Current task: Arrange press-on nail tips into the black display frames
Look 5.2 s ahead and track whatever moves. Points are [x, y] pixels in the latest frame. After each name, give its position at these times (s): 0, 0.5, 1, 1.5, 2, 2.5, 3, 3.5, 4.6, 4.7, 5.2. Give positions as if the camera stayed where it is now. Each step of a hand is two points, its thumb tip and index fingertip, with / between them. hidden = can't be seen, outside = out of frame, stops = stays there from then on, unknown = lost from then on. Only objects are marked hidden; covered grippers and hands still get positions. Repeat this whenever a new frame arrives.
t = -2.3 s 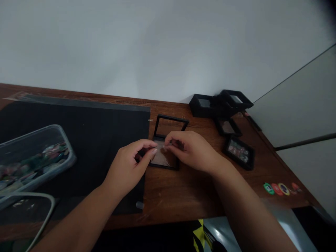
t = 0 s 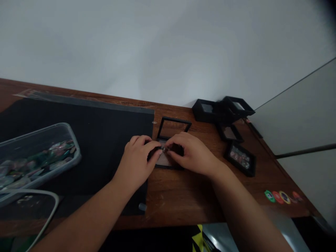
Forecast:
right hand: [170, 152]/[166, 148] [172, 154]/[166, 151] [169, 155]/[166, 150] [175, 150]/[168, 150] [173, 153]/[170, 153] [174, 158]/[169, 156] [175, 149]/[172, 146] [178, 149]/[173, 146] [176, 152]/[173, 148] [176, 152]/[173, 148] [178, 150]/[173, 145]

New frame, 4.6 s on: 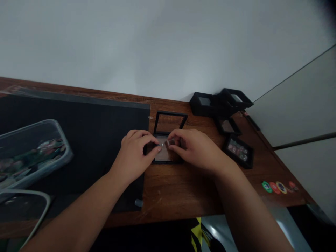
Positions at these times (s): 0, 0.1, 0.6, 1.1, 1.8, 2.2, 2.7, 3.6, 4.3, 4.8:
left hand: [159, 146]/[158, 145] [159, 146]/[158, 145] [159, 146]/[158, 145] [159, 146]/[158, 145] [158, 146]/[160, 145] [163, 152]/[160, 145] [160, 148]/[160, 143] [163, 151]/[162, 147] [160, 149]/[162, 144] [160, 149]/[163, 145]
right hand: [173, 147]/[169, 143] [172, 147]/[170, 142] [175, 144]/[170, 140] [176, 145]/[169, 145] [171, 149]/[172, 148] [170, 148]/[168, 147] [168, 150]/[165, 150] [169, 152]/[168, 148] [170, 156]/[168, 150] [168, 156]/[167, 149]

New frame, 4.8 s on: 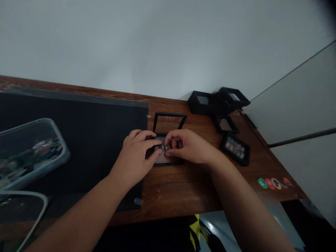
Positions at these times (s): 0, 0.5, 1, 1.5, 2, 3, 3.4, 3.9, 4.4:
small glossy gray nail tip: [162, 148] [162, 148] [162, 148] [162, 147] [161, 146] [159, 146] [156, 146] stops
left hand: [159, 148]/[162, 143] [159, 148]/[162, 143] [160, 147]/[162, 144] [158, 147]/[161, 143] [158, 147]/[160, 142] [157, 147]/[159, 142] [153, 147]/[155, 142] stops
right hand: [167, 154]/[166, 148] [167, 154]/[167, 148] [167, 154]/[166, 149] [167, 154]/[165, 147] [164, 154]/[165, 147] [164, 150]/[161, 146] [162, 150]/[159, 146] [160, 150]/[157, 146] [158, 150]/[155, 145]

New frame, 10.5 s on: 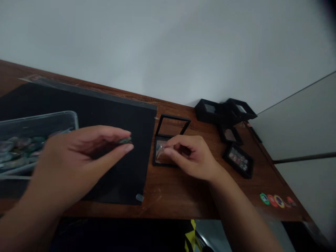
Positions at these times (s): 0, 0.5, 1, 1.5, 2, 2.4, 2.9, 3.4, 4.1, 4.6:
dark green nail tip: [125, 141] [161, 148] [162, 146] [161, 143] [161, 144] [162, 145] [163, 145] [163, 144] [164, 148] [164, 151]
left hand: [125, 147]/[121, 132] [164, 153]/[165, 144] [160, 150]/[165, 142] [155, 147]/[163, 138] [160, 149]/[161, 138] [160, 151]/[161, 140] [161, 149]/[162, 142] [158, 147]/[161, 141] [159, 150]/[164, 144] [159, 152]/[164, 146]
right hand: [164, 151]/[165, 151] [159, 161]/[162, 157] [159, 156]/[159, 144] [156, 153]/[157, 142] [161, 148]/[158, 142] [161, 151]/[161, 144] [165, 146]/[162, 149] [167, 150]/[164, 145] [169, 149]/[166, 151] [170, 151]/[167, 152]

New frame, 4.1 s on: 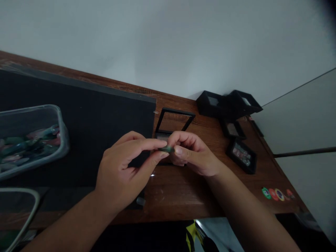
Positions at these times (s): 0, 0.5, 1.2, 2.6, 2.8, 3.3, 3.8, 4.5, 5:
dark green nail tip: [167, 149] [168, 152] [170, 155] [171, 160] [171, 160] [169, 156] [170, 159] [168, 155] [171, 160]
left hand: [161, 151]/[167, 144] [161, 152]/[168, 146] [162, 153]/[169, 149] [160, 154]/[166, 155] [161, 155]/[166, 156] [157, 153]/[164, 152] [159, 155]/[166, 155] [159, 152]/[164, 151] [159, 156]/[167, 155]
right hand: [174, 150]/[169, 152] [175, 153]/[171, 153] [175, 157]/[172, 157] [176, 163]/[175, 163] [176, 163]/[176, 163] [174, 158]/[170, 158] [174, 161]/[172, 161] [173, 156]/[170, 156] [174, 171]/[177, 162]

